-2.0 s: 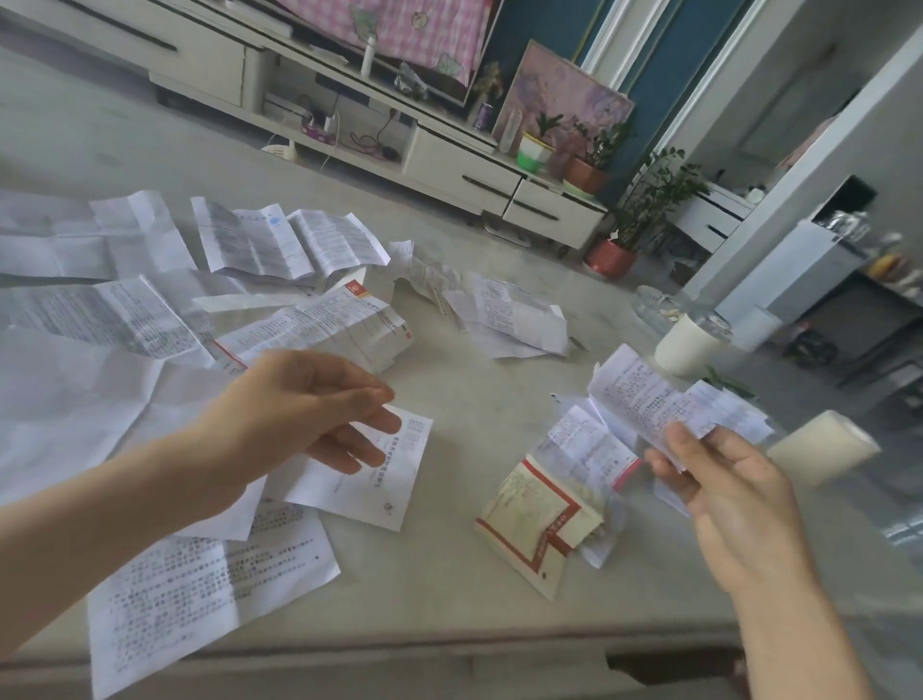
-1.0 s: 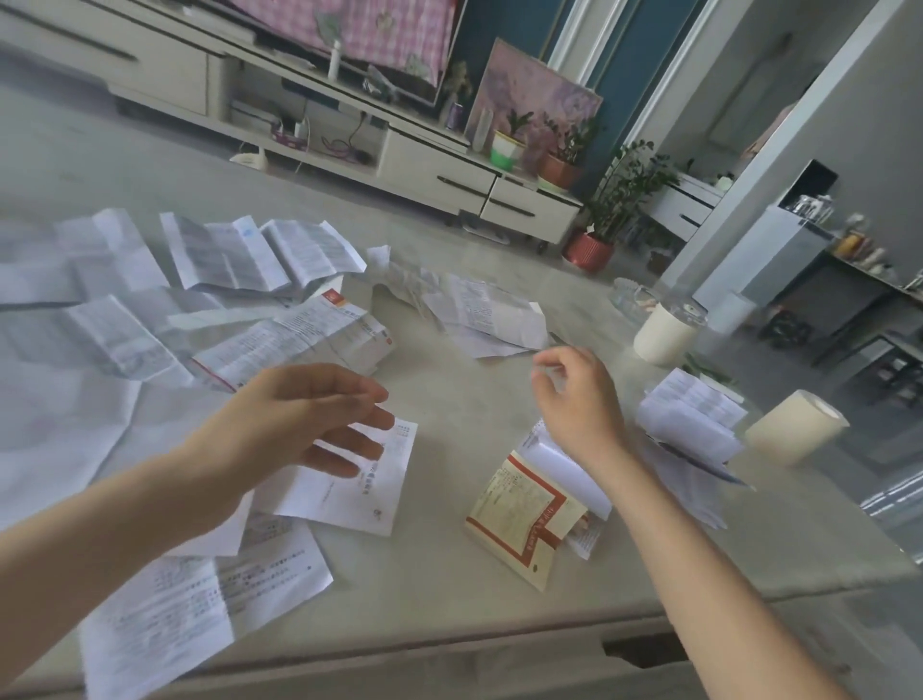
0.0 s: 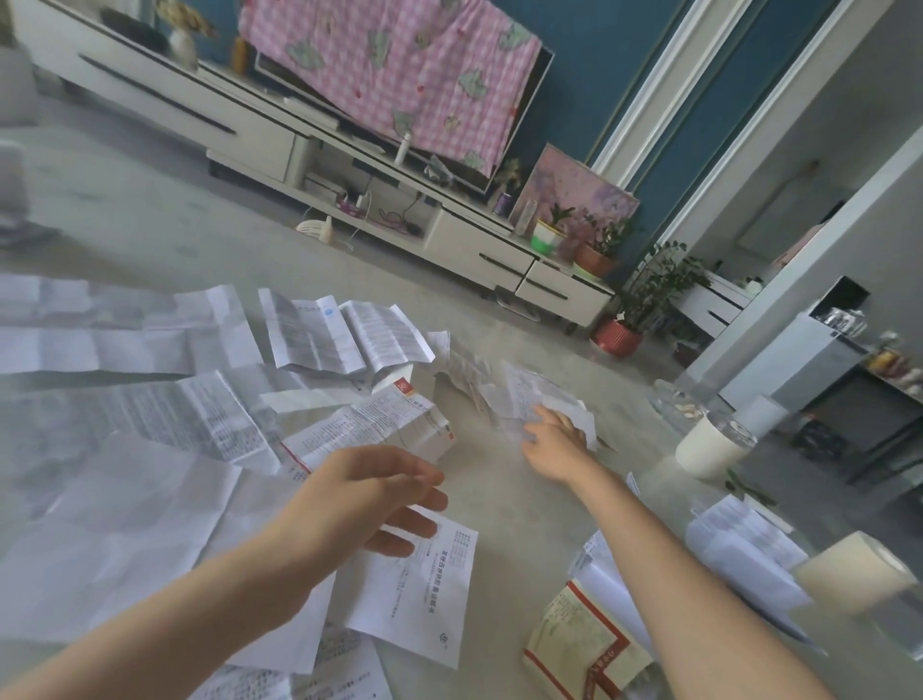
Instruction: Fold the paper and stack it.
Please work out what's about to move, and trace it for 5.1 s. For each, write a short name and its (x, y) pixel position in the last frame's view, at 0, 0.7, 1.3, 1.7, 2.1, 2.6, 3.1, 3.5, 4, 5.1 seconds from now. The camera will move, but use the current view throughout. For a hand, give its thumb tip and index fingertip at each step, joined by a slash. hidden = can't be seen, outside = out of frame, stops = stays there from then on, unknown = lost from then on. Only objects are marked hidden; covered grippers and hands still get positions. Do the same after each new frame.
creased white sheet with blank back: (545, 404) (468, 414) (427, 490) (442, 488) (437, 507) (436, 527) (441, 503) (441, 507) (453, 507) (428, 502)
left hand: (423, 482)/(442, 486) (454, 443)/(406, 360) (417, 451)/(450, 456) (414, 467)/(435, 467) (392, 439)/(427, 458) (420, 476)/(437, 485) (419, 486)/(436, 504) (432, 499)/(453, 524) (420, 494)/(453, 517) (411, 438)/(408, 471)
right hand: (526, 437)/(520, 422) (510, 367)/(525, 330) (436, 461)/(447, 424) (443, 468)/(433, 450) (475, 508)/(452, 515) (442, 506)/(442, 513) (455, 491)/(436, 485) (456, 496)/(441, 484) (473, 514)/(454, 499) (505, 519)/(503, 521)

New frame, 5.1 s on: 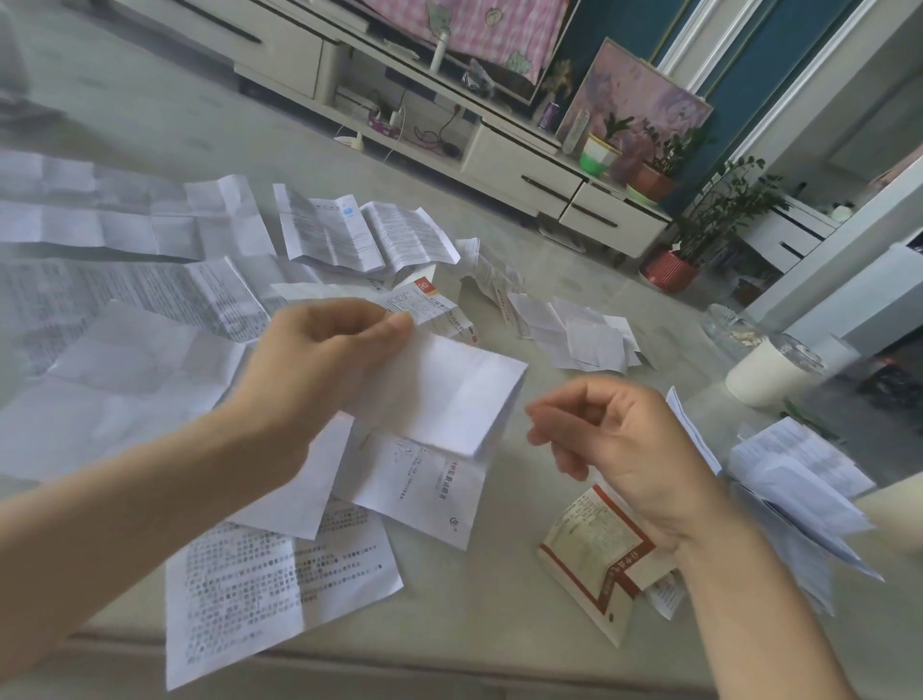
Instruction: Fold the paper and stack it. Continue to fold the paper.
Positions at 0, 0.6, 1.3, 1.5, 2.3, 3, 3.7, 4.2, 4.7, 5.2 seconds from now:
creased white sheet with blank back: (440, 391) (612, 454) (718, 478) (692, 481) (595, 524) (614, 504) stops
white leaflet with black text and red logo: (593, 336) (593, 336) (593, 336) (593, 336) (593, 336) (593, 342) (612, 306) (626, 304) (611, 322) (631, 360)
left hand: (419, 317)/(415, 352) (506, 427)/(520, 451) (600, 521)/(641, 450) (594, 516)/(629, 457) (551, 518)/(574, 524) (583, 358)/(585, 362) (646, 247)/(678, 236) (649, 220)/(665, 189) (639, 293)/(634, 301) (580, 266)/(636, 296)
right hand: (525, 412)/(522, 414) (662, 459)/(666, 456) (761, 515)/(780, 518) (740, 519)/(755, 523) (644, 542)/(668, 532) (739, 374)/(739, 398) (691, 342)/(713, 322) (751, 340)/(674, 327) (683, 353)/(714, 322) (681, 361)/(698, 349)

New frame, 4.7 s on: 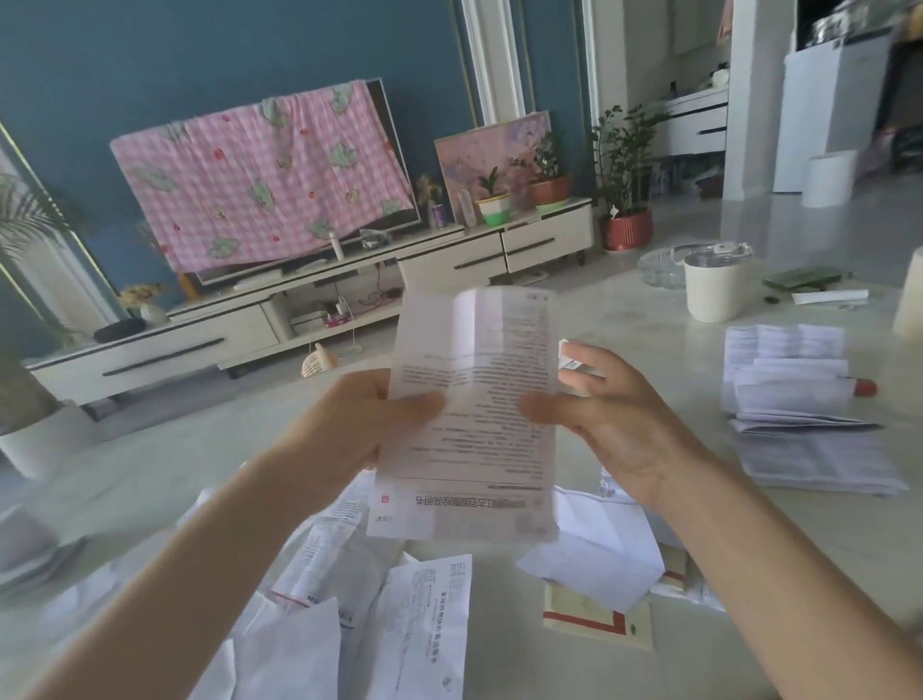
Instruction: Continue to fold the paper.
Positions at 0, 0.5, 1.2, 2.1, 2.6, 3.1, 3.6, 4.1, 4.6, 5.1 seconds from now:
white leaflet with black text and red logo: (467, 414) (476, 450) (495, 469) (532, 432) (541, 408) (625, 363) (652, 408) stops
cream leaflet with red border: hidden hidden hidden hidden hidden hidden hidden (522, 383) (541, 323) (537, 383)
left hand: (441, 400)/(454, 399) (400, 407)/(439, 405) (477, 425)/(476, 410) (473, 384)/(490, 391) (500, 424)/(501, 413) (575, 369)/(577, 363) (567, 375)/(567, 378) (533, 398)/(517, 394) (487, 319)/(481, 321) (500, 311)/(481, 265)
right hand: (513, 408)/(552, 343) (525, 409)/(502, 410) (516, 451)/(508, 437) (574, 410)/(548, 417) (661, 359)/(632, 341) (691, 347)/(663, 328) (687, 347)/(659, 327) (655, 353)/(631, 342) (595, 365)/(592, 318) (531, 372)/(528, 371)

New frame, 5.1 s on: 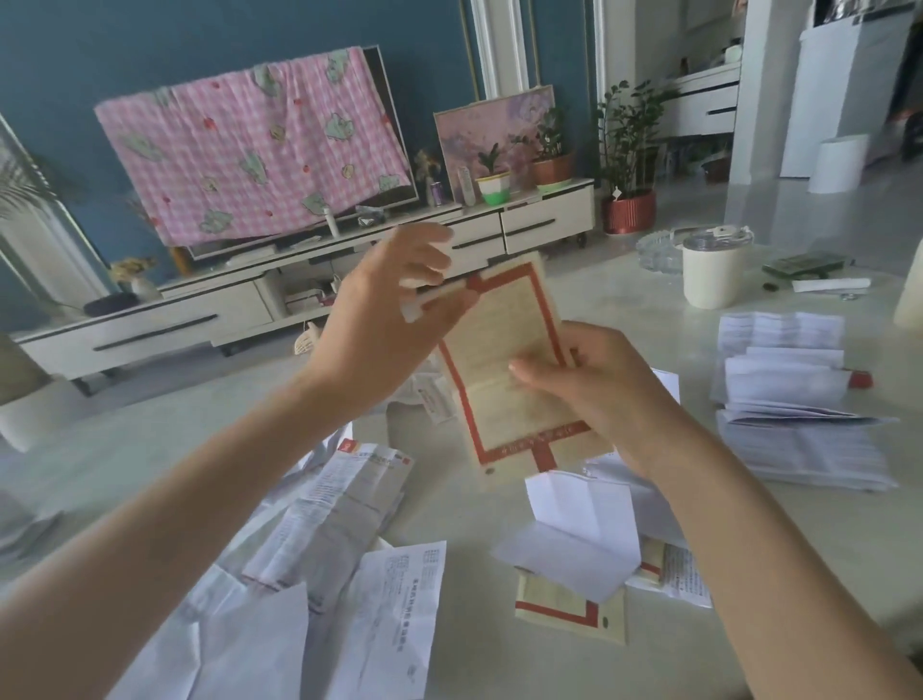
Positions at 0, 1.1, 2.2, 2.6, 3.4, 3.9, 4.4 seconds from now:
cream leaflet with red border: (512, 368) (546, 443) (548, 402) (510, 399) (550, 414) stops
small cream printed card: (555, 342) (555, 342) (555, 342) (555, 342) (567, 336) (572, 283) (564, 300)
left hand: (477, 290)/(458, 240) (525, 390)/(535, 382) (510, 386)/(513, 381) (475, 395)/(475, 394) (583, 359)/(583, 357) (524, 290)/(540, 291) (508, 317)/(524, 309)
right hand: (510, 356)/(506, 355) (557, 417)/(541, 407) (591, 392)/(551, 401) (646, 349)/(616, 339) (671, 323)/(647, 309) (633, 281)/(620, 283) (651, 253)/(568, 330)

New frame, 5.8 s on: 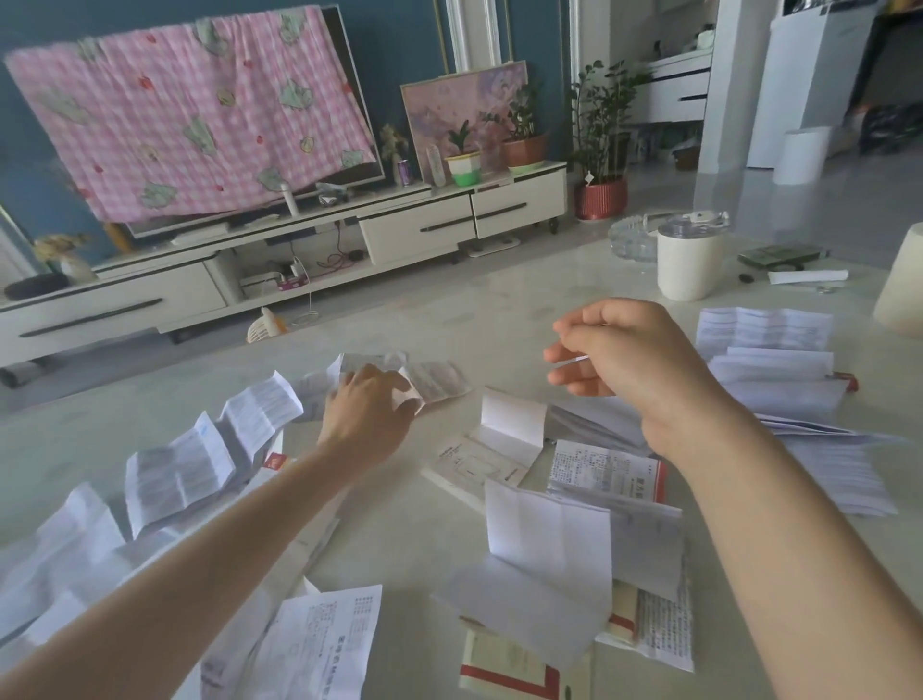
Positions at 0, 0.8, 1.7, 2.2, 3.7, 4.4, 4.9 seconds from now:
small thin printed slip: (430, 384) (392, 360) (450, 461) (447, 499) stops
small white leaflet with barcode: (353, 375) (353, 375) (353, 375) (363, 381) (371, 474) (365, 428) hidden
left hand: (415, 394)/(409, 381) (353, 351)/(385, 347) (449, 420)/(441, 403) (361, 422)/(371, 414) (371, 428)/(380, 413) (391, 388)/(361, 345) (388, 372)/(390, 378)
right hand: (566, 329)/(552, 332) (504, 346)/(491, 354) (531, 337)/(513, 337) (502, 348)/(486, 351) (498, 367)/(451, 382) (454, 362)/(447, 331) (454, 354)/(447, 351)

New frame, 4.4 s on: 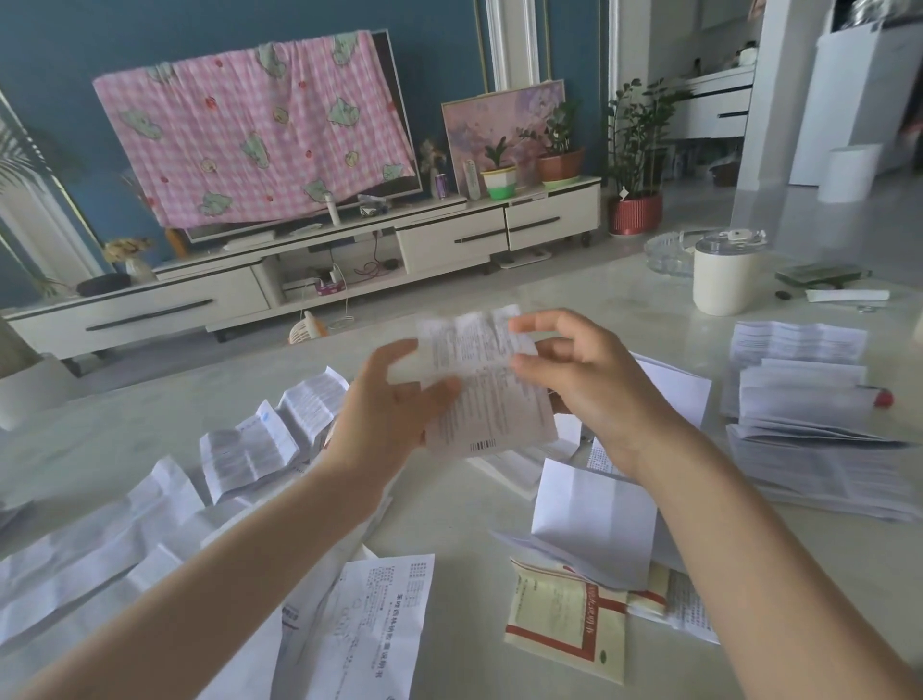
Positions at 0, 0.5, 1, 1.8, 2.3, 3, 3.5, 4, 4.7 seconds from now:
small white leaflet with barcode: (483, 382) hidden (517, 445) (414, 542) stops
large printed leaflet with blue logo: (277, 430) (277, 430) (277, 430) (268, 430) (289, 303) (291, 355) (203, 385) (266, 358) (264, 494)
left hand: (451, 378)/(424, 341) (448, 365)/(450, 371) (481, 423)/(466, 412) (370, 412)/(357, 409) (223, 269)/(196, 221) (284, 441)/(256, 269) (180, 278)/(184, 241) (212, 325)/(243, 311) (245, 423)/(269, 382)
right hand: (508, 358)/(503, 330) (508, 351)/(502, 348) (567, 341)/(549, 340) (517, 363)/(493, 364) (481, 345)/(475, 329) (419, 291)/(406, 295) (396, 235)/(374, 251) (392, 346)/(382, 329) (453, 351)/(412, 373)

